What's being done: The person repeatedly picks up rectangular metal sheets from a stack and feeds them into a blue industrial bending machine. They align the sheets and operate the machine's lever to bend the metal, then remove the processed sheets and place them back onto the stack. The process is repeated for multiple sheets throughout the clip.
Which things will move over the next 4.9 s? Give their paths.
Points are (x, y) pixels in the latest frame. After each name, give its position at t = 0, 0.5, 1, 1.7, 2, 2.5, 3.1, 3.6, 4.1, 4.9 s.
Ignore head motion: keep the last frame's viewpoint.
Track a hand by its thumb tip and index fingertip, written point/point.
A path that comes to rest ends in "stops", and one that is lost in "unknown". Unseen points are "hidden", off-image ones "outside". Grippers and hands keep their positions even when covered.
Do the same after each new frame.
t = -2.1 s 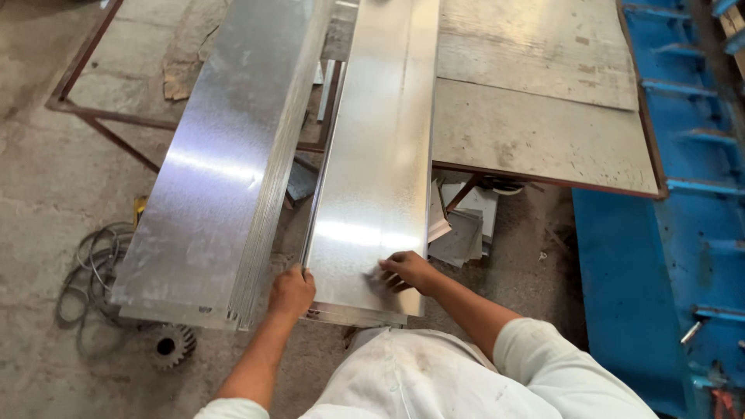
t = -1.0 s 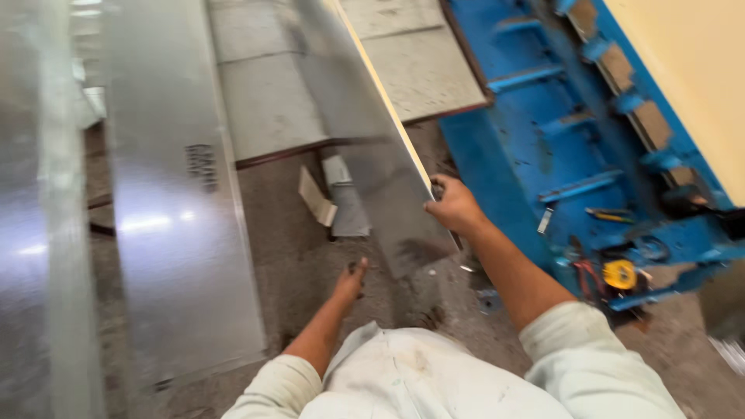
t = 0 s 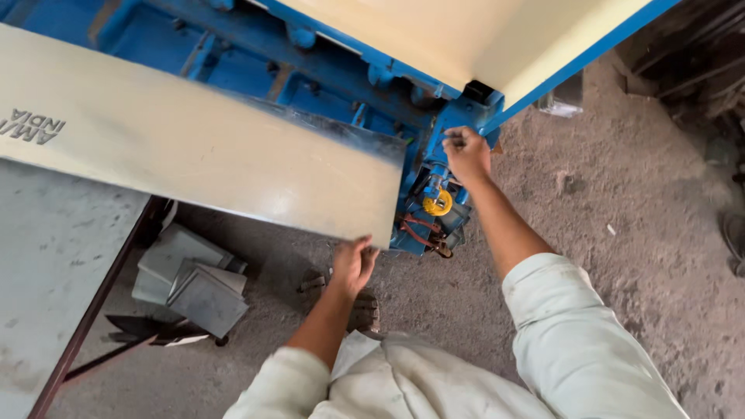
long galvanized metal sheet: (163, 134) (246, 77) (281, 70) (294, 66) (294, 72) (292, 73) (287, 73) (278, 73) stops
left hand: (369, 238)/(365, 229) (386, 164)/(384, 160) (387, 156)/(381, 152) (392, 148)/(387, 152) (380, 159)/(374, 160) (382, 163)/(370, 168) stops

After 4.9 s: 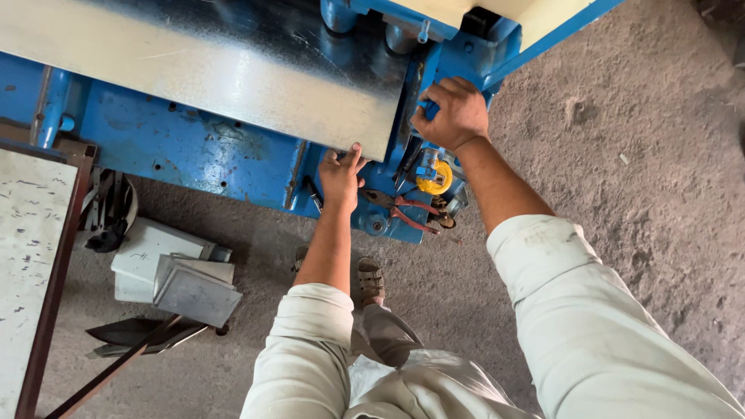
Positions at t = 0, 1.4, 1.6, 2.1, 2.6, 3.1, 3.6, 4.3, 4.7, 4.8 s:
long galvanized metal sheet: (198, 56) (188, 52) (185, 46) (182, 44) (132, 43) (57, 220) outside outside outside outside
left hand: (358, 143)/(350, 150) (354, 145)/(351, 146) (353, 144)/(350, 148) (355, 147)/(352, 150) (351, 150)/(348, 149) (311, 309)/(297, 290) outside outside outside outside
right hand: (422, 108)/(427, 104) (421, 110)/(426, 105) (421, 109)/(426, 104) (420, 112)/(425, 108) (416, 100)/(427, 75) (388, 113)/(390, 106) (263, 304)/(263, 319) outside outside outside

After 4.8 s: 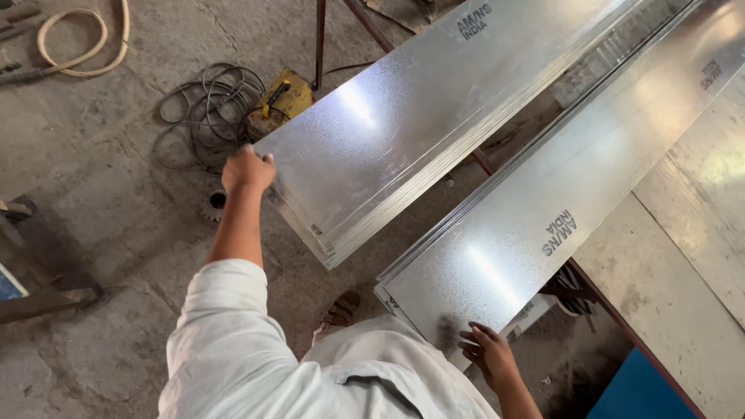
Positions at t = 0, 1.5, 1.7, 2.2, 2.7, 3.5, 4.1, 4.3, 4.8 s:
long galvanized metal sheet: (431, 87) (359, 149) (359, 149) (359, 149) (359, 149) (359, 149) hidden hidden hidden
long galvanized metal sheet: (588, 177) (588, 177) (588, 177) (502, 228) (499, 255) (535, 279) (614, 292) (640, 317) (698, 354)
left hand: (269, 157)/(253, 154) (382, 311)/(377, 323) (381, 305)/(376, 311) (397, 282)/(388, 296) (415, 299)/(404, 316) (427, 327)/(438, 340) (503, 400)/outside outside outside
right hand: (478, 329)/(469, 324) (456, 369)/(452, 364) (450, 352)/(446, 347) (474, 324)/(466, 328) (477, 342)/(463, 353) (525, 377)/(511, 387) outside outside outside

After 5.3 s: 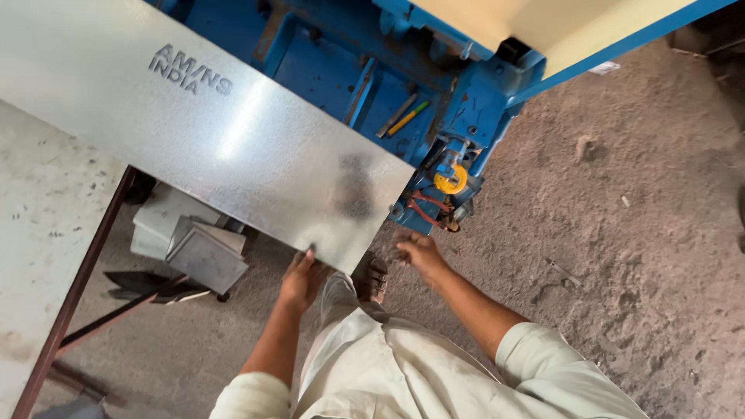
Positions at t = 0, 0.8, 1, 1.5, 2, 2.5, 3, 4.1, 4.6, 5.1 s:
long galvanized metal sheet: (186, 122) (223, 111) (228, 97) (265, 67) (289, 65) (301, 67) (309, 73) (311, 62) stops
left hand: (314, 251)/(315, 245) (322, 236)/(321, 232) (323, 200)/(321, 202) (367, 146)/(366, 143) (377, 165)/(378, 171) (385, 139)/(384, 151) (388, 153)/(386, 162) (385, 144)/(382, 157) (387, 143)/(383, 155) (384, 144)/(380, 151)
right hand: (400, 243)/(397, 238) (460, 102)/(464, 98) (456, 109)/(466, 97) (452, 117)/(464, 111) (453, 112)/(462, 110) (454, 114)/(460, 112) (454, 110)/(460, 109) (458, 109)/(463, 107) (460, 107)/(464, 103) (458, 105)/(464, 98)

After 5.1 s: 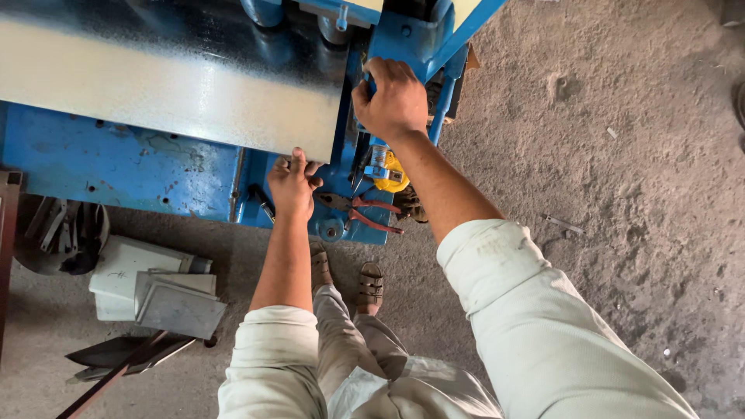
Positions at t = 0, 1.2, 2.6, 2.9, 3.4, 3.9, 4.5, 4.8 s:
long galvanized metal sheet: (163, 70) (99, 50) (110, 51) (115, 50) (126, 48) (127, 46) (27, 46) (11, 112)
left hand: (298, 147)/(301, 155) (300, 149)/(304, 161) (299, 146)/(304, 155) (299, 147)/(304, 159) (298, 146)/(301, 159) (299, 147)/(303, 157) (306, 147)/(309, 158) (302, 191)/(304, 195)
right hand: (365, 82)/(371, 72) (359, 88)/(377, 93) (358, 79)/(374, 91) (359, 81)/(376, 92) (358, 82)/(375, 92) (360, 82)/(377, 92) (366, 88)/(384, 94) (364, 73)/(386, 81)

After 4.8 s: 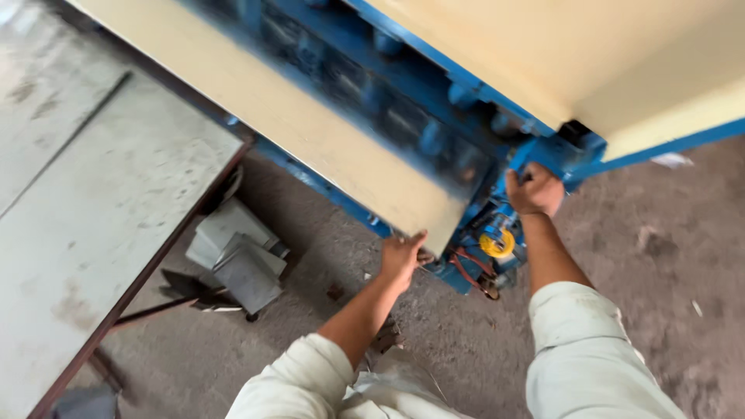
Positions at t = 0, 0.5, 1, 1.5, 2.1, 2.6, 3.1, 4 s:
long galvanized metal sheet: (285, 105) (72, 264) outside outside outside outside outside outside
left hand: (424, 233)/(419, 236) (288, 352)/(287, 328) outside outside outside outside outside outside
right hand: (509, 170)/(523, 182) (406, 164)/(418, 160) (159, 306)/(174, 325) outside (105, 306)/(118, 303) (183, 315)/(195, 308) outside outside

